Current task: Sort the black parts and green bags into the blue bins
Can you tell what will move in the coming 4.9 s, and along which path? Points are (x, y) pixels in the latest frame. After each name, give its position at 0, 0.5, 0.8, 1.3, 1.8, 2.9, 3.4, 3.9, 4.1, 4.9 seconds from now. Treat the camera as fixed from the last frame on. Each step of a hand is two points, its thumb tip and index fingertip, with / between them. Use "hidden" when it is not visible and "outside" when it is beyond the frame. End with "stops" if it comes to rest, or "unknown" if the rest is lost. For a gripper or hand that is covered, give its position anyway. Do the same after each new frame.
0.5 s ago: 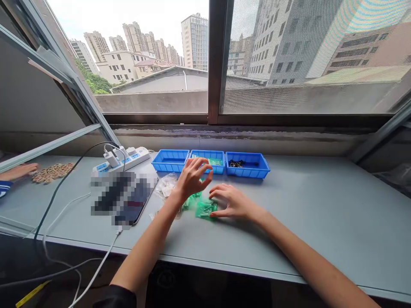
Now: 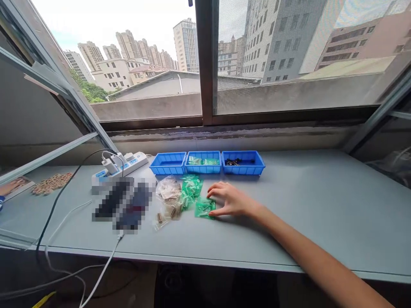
small green plastic bag: (205, 208) (208, 202) (215, 176) (212, 170) (194, 160) hidden hidden hidden hidden hidden
small green plastic bag: hidden hidden hidden hidden hidden (191, 197) (191, 196) (203, 197) (211, 186) (218, 177)
right hand: (210, 217)/(207, 202) (208, 209)/(209, 196) (216, 180)/(219, 178) (224, 172)/(220, 168) (220, 180)/(215, 177) (217, 190)/(214, 191) (218, 190)/(215, 192) (211, 193)/(211, 184) (211, 193)/(211, 181) (228, 175)/(225, 185)

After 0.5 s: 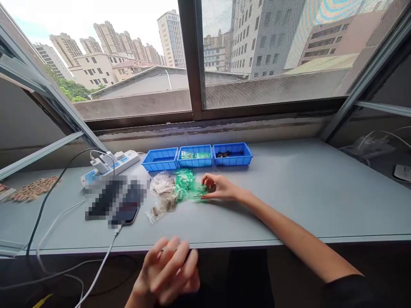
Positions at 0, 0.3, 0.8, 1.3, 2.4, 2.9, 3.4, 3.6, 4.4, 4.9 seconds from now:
small green plastic bag: (200, 192) (206, 167) (202, 162) (185, 155) hidden hidden hidden hidden hidden hidden
small green plastic bag: hidden hidden hidden hidden (184, 190) (184, 189) (196, 189) (203, 178) (209, 169) (207, 166)
left hand: (195, 244)/(203, 240) (207, 171)/(204, 161) (198, 163)/(196, 162) (181, 148)/(182, 146) (193, 193)/(193, 178) (187, 196)/(190, 184) (200, 180)/(199, 180) (204, 170)/(200, 172) (203, 169)/(203, 166) (206, 168)/(200, 174)
right hand: (201, 200)/(202, 188) (207, 172)/(210, 170) (214, 164)/(210, 160) (211, 172)/(206, 170) (208, 181)/(206, 183) (209, 181)/(207, 184) (203, 185)/(202, 177) (203, 185)/(203, 174) (218, 166)/(216, 176) (210, 167)/(210, 159)

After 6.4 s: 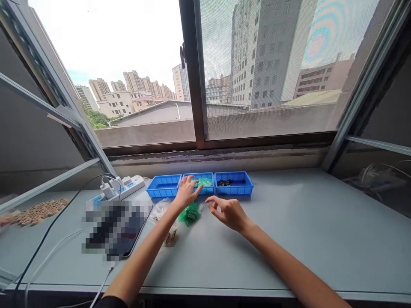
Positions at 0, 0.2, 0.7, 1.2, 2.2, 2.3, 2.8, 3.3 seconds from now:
small green plastic bag: (189, 215) (189, 215) (189, 215) (189, 215) (202, 222) (203, 218) (202, 207) (204, 203)
left hand: (201, 186)/(200, 183) (206, 192)/(205, 190) (203, 221)/(201, 214) (199, 240)/(199, 231) (205, 230)/(203, 218) (204, 225)/(203, 213) (207, 212)/(202, 206) (203, 200)/(203, 201)
right hand: (210, 205)/(206, 204) (209, 208)/(205, 207) (210, 217)/(208, 219) (212, 218)/(209, 218) (214, 216)/(207, 213) (214, 211)/(208, 212) (213, 209)/(210, 206) (215, 200)/(217, 203)

